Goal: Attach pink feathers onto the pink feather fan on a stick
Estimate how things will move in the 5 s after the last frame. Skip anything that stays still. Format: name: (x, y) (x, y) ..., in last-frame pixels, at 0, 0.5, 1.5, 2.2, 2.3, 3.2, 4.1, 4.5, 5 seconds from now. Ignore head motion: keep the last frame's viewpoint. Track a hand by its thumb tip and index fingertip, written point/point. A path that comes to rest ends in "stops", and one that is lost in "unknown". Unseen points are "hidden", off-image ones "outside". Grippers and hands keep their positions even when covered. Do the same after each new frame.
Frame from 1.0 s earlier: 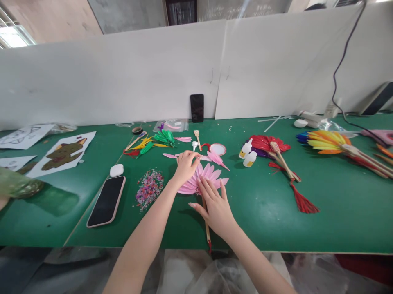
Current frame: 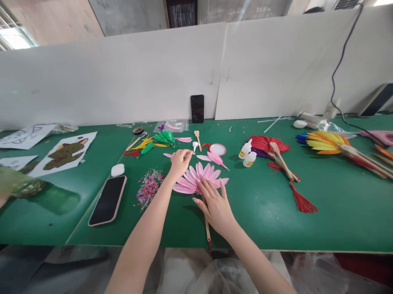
pink feather: (168, 155) (168, 155) (168, 157) (195, 150) (198, 147) (200, 148) (205, 150) (211, 148) (213, 147)
left hand: (190, 154)/(192, 153) (190, 153)/(192, 154) (175, 158)/(174, 159) (200, 159)/(200, 157) (202, 156)/(202, 155) (200, 152)/(196, 157) (174, 144)/(173, 143) (170, 147)/(167, 146) (159, 166)/(156, 162)
right hand: (195, 199)/(197, 182) (197, 198)/(198, 181) (207, 192)/(208, 174) (206, 161)/(206, 158) (212, 158)/(211, 159) (212, 157)/(203, 165) (207, 164)/(206, 172) (210, 165)/(212, 171) (212, 161)/(213, 169)

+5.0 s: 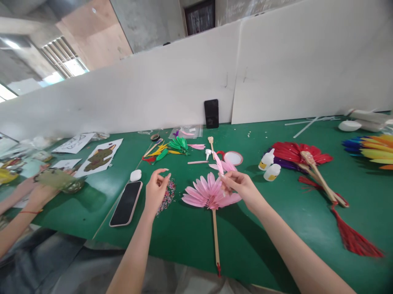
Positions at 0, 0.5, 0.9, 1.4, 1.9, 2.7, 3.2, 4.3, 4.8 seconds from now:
pink feather: (219, 165) (218, 165) (234, 156) (203, 178) (209, 172) (214, 169) (214, 170) (218, 166) (219, 165)
left hand: (169, 176)/(167, 171) (198, 174)/(196, 168) (200, 177)/(214, 212) (214, 184)/(217, 240) (207, 180)/(222, 231) (207, 180)/(221, 235) (208, 178)/(229, 223) (209, 177)/(228, 222) (210, 178)/(226, 225)
right hand: (221, 176)/(224, 184) (221, 176)/(223, 185) (228, 174)/(232, 179) (212, 194)/(217, 193) (219, 184)/(218, 185) (219, 194)/(213, 188) (222, 190)/(215, 187) (224, 189)/(215, 184) (222, 187)/(214, 183)

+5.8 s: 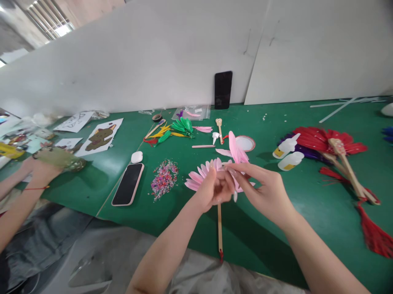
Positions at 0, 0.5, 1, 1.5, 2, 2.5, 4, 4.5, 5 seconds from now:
pink feather: (233, 148) (229, 151) (234, 147) (226, 150) (220, 156) (210, 160) (198, 151) (202, 153) (203, 154)
left hand: (209, 163)/(231, 193) (226, 165)/(225, 177) (189, 163)/(188, 166) (160, 168)/(156, 177) (227, 155)/(216, 168) (218, 156)/(211, 169) (200, 145)/(199, 162) (208, 148)/(202, 164) (210, 149)/(204, 164)
right hand: (235, 173)/(225, 169) (233, 173)/(219, 169) (233, 168)/(224, 162) (230, 174)/(225, 176) (225, 179)/(228, 186) (220, 172)/(220, 174) (230, 162)/(225, 179) (221, 174)/(224, 188) (222, 175)/(228, 189)

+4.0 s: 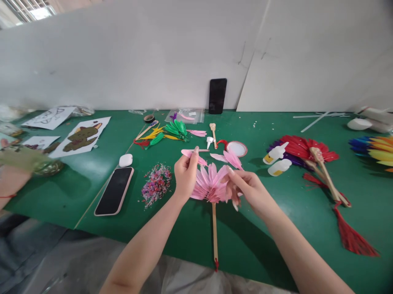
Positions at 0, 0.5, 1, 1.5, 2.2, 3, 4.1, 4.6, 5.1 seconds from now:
pink feather: (195, 157) (199, 159) (200, 160) (200, 159) (200, 158) (203, 158) (187, 170) (202, 167) (216, 171)
left hand: (198, 151)/(196, 168) (206, 154)/(199, 170) (207, 155)/(200, 171) (207, 154)/(202, 169) (207, 154)/(198, 169) (209, 156)/(199, 168) (194, 168)/(188, 164) (209, 171)/(209, 160) (222, 178)/(227, 160)
right hand: (228, 169)/(222, 187) (217, 180)/(220, 195) (218, 182)/(223, 196) (219, 180)/(219, 196) (217, 183)/(220, 194) (240, 164)/(237, 183) (226, 197)/(216, 179) (217, 208)/(216, 183) (223, 202)/(220, 194)

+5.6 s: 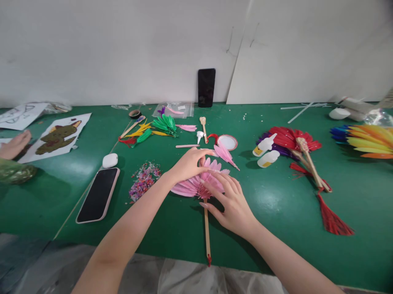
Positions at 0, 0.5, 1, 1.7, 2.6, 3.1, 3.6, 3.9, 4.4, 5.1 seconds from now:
small bunch of pink feathers: (224, 154) (224, 154) (224, 154) (224, 154) (224, 154) (224, 154) (224, 154) (224, 154) (226, 148) (207, 155)
left hand: (211, 169)/(216, 156) (207, 157)/(208, 156) (210, 158)/(209, 161) (205, 149)/(205, 155) (197, 145)/(199, 151) (193, 144)/(196, 151) (182, 149)/(183, 142) (180, 150)/(180, 146) (184, 148)/(184, 137) (211, 162)/(210, 169)
right hand: (205, 203)/(203, 183) (201, 209)/(199, 183) (200, 209)/(198, 183) (201, 209)/(199, 183) (201, 209)/(199, 183) (201, 208)/(199, 183) (212, 198)/(211, 180) (239, 171)/(244, 158) (235, 158)/(236, 159) (225, 171)/(226, 172)

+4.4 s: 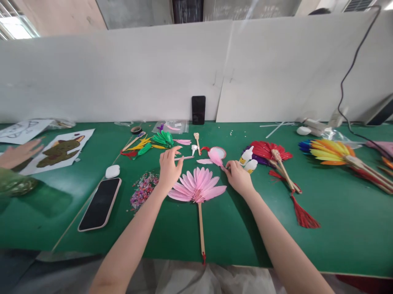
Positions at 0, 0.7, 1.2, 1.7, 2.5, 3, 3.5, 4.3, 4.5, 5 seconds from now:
small bunch of pink feathers: (216, 158) (200, 162) (206, 168) (212, 160) (230, 154) (220, 167) (216, 165) stops
pink feather: hidden hidden (199, 165) (197, 168) (184, 164) (189, 164) (197, 167) (201, 171) (202, 171) (205, 173)
left hand: (181, 158)/(181, 149) (204, 167)/(203, 174) (207, 174)/(199, 186) (207, 171)/(199, 186) (192, 164)/(194, 175) (199, 165)/(195, 178) (207, 171)/(201, 181) (208, 176)/(202, 185) (208, 178)/(203, 186) (208, 177)/(201, 188)
right hand: (224, 167)/(225, 168) (214, 175)/(216, 176) (205, 189)/(209, 198) (217, 174)/(219, 187) (227, 165)/(224, 175) (226, 170)/(231, 160) (213, 183)/(209, 195) (208, 186)/(202, 189) stops

